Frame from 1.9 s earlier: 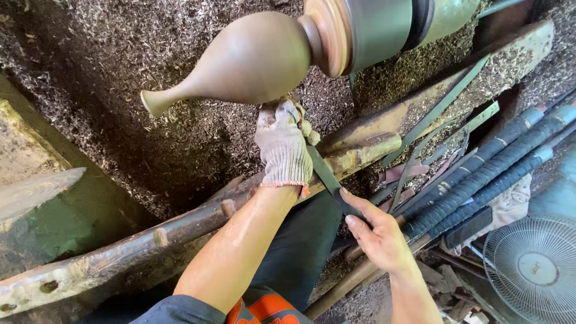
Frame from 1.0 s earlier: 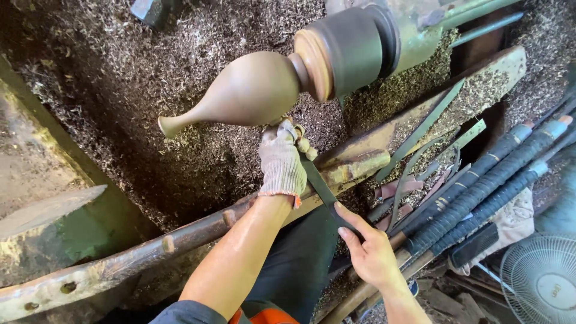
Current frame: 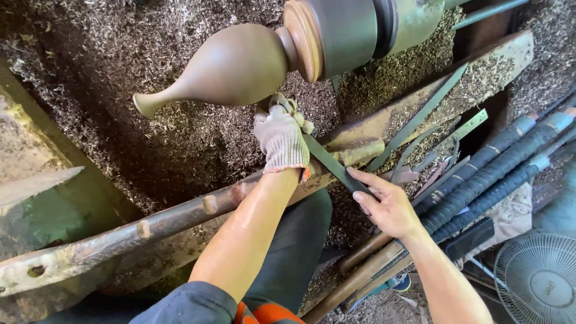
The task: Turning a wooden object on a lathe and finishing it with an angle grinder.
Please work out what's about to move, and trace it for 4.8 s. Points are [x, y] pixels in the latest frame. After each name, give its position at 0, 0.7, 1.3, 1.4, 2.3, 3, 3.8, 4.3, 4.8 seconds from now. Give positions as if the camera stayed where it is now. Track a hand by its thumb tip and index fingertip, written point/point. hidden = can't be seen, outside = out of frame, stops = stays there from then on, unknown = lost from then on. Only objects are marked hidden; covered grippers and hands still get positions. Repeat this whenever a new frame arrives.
flat metal scraper blade: [334, 167] [336, 164] [332, 161] [331, 160] [332, 162] [335, 149] [340, 134] [337, 128] [336, 127]
left hand: [278, 100]/[280, 99] [293, 97]/[294, 96] [294, 89]/[296, 92] [294, 91]/[297, 93] [280, 99]/[278, 97] [288, 83]/[293, 88] [290, 82]/[294, 83] [290, 75]/[303, 83] [289, 72]/[301, 78]
right hand: [355, 197]/[349, 172] [355, 198]/[357, 175] [351, 198]/[353, 177] [351, 198]/[355, 176] [361, 198]/[352, 173] [361, 185]/[361, 163] [373, 166]/[373, 147] [365, 163]/[371, 148] [364, 166]/[367, 150]

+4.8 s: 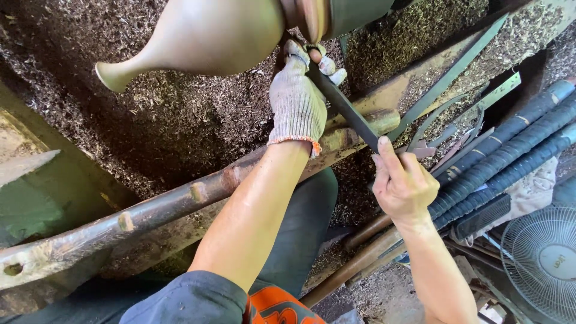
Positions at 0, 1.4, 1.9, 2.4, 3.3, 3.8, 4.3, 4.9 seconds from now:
flat metal scraper blade: [347, 110] [347, 124] [486, 320] outside [354, 163] [343, 156] [348, 151] [367, 120]
long wooden tool rest bar with pegs and holes: [182, 200] [182, 200] [182, 200] [200, 196] [198, 205] stops
left hand: [291, 39]/[306, 48] [285, 73]/[289, 74] [306, 114]/[280, 16] outside/[99, 297] [306, 79]/[312, 93] [280, 75]/[283, 75] [292, 61]/[299, 67] [309, 50]/[315, 59]
right hand: [376, 155]/[381, 137] [384, 167]/[386, 141] outside/[452, 318] outside [375, 203]/[365, 154] [377, 198]/[369, 166] [380, 199]/[381, 170] [413, 163]/[411, 137]

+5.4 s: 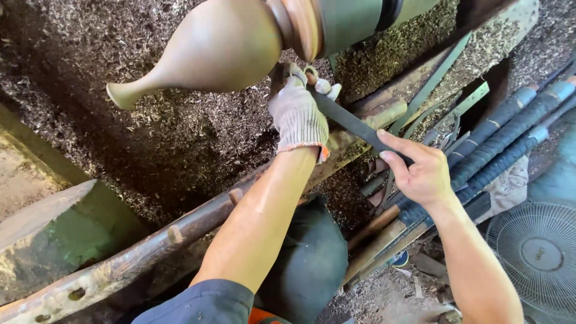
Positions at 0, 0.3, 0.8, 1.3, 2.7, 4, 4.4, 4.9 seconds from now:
flat metal scraper blade: [349, 122] [347, 118] [342, 117] [345, 118] [338, 134] [434, 202] [409, 190] [381, 177]
left hand: [293, 66]/[300, 70] [299, 63]/[304, 64] [295, 59]/[301, 61] [294, 63]/[300, 60] [298, 67]/[309, 79] [260, 76]/[253, 47] [289, 57]/[263, 2] [279, 142]/[261, 103]
right hand: [382, 152]/[380, 133] [380, 154]/[380, 136] [376, 158]/[375, 141] [378, 155]/[378, 138] [367, 178]/[368, 160] [414, 245]/[399, 227] [550, 263]/[540, 255] [395, 225]/[407, 203]

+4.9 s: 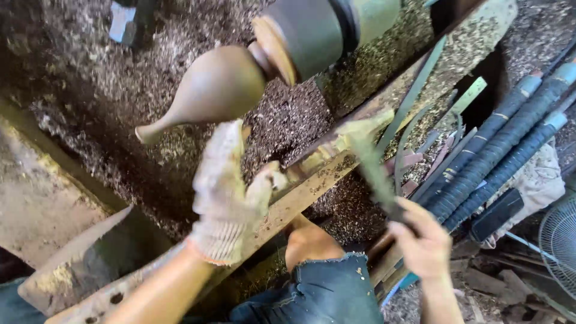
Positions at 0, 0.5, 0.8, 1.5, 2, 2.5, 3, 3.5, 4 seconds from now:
flat metal scraper blade: [378, 180] [333, 176] [335, 168] [334, 154] [333, 143] [332, 140] [332, 142] [332, 146] [331, 162]
left hand: [269, 157]/[250, 127] [272, 116]/[279, 118] [273, 113]/[276, 113] [284, 101]/[291, 105] [283, 92]/[291, 94] [280, 88]/[288, 90] [274, 93]/[283, 95] [272, 93]/[280, 98] [270, 107]/[275, 111]
right hand: [398, 224]/[405, 202] [370, 207]/[356, 174] [371, 199]/[361, 174] [371, 187]/[367, 165] [372, 177]/[366, 158] [369, 177]/[363, 157] [368, 175]/[363, 154] [372, 177]/[365, 155] [373, 199]/[365, 175]

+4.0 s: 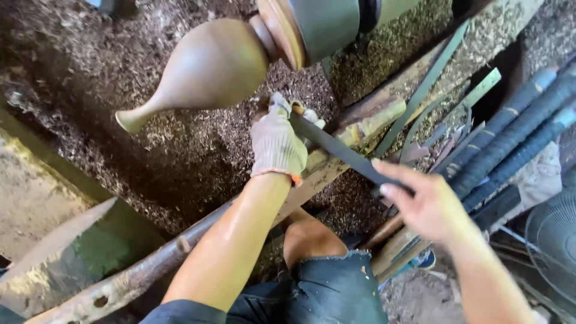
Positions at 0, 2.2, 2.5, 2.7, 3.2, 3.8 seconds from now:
flat metal scraper blade: [340, 151] hidden [394, 193] [396, 210] [288, 206] [302, 177]
long wooden tool rest bar with pegs and holes: [214, 223] [214, 223] [251, 238] [255, 224] [214, 198] [182, 213]
left hand: [277, 87]/[283, 93] [271, 66]/[287, 8] [298, 257]/[293, 194] [272, 241]/[274, 182] [235, 209]/[227, 173] [299, 87]/[301, 97]

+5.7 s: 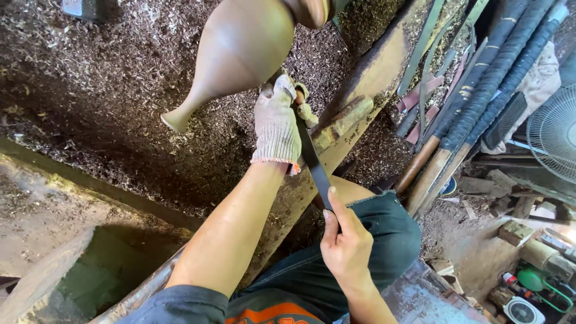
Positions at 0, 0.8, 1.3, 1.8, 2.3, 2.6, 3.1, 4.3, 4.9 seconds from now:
flat metal scraper blade: [312, 162] [319, 165] [303, 186] [299, 181] [301, 181] [299, 183] [304, 175] [308, 177] [308, 183]
left hand: [283, 75]/[291, 86] [275, 83]/[274, 89] [274, 95]/[281, 101] [278, 92]/[286, 99] [272, 98]/[272, 97] [261, 97]/[263, 97] [274, 89]/[281, 99] [285, 88]/[291, 101] [269, 96]/[276, 100]
right hand: [329, 210]/[333, 189] [339, 207]/[340, 183] [315, 232]/[321, 208] [308, 228]/[316, 205] [315, 227]/[318, 200] [317, 226]/[319, 199] [317, 226]/[323, 199] [322, 226]/[328, 203] [328, 230]/[329, 202]

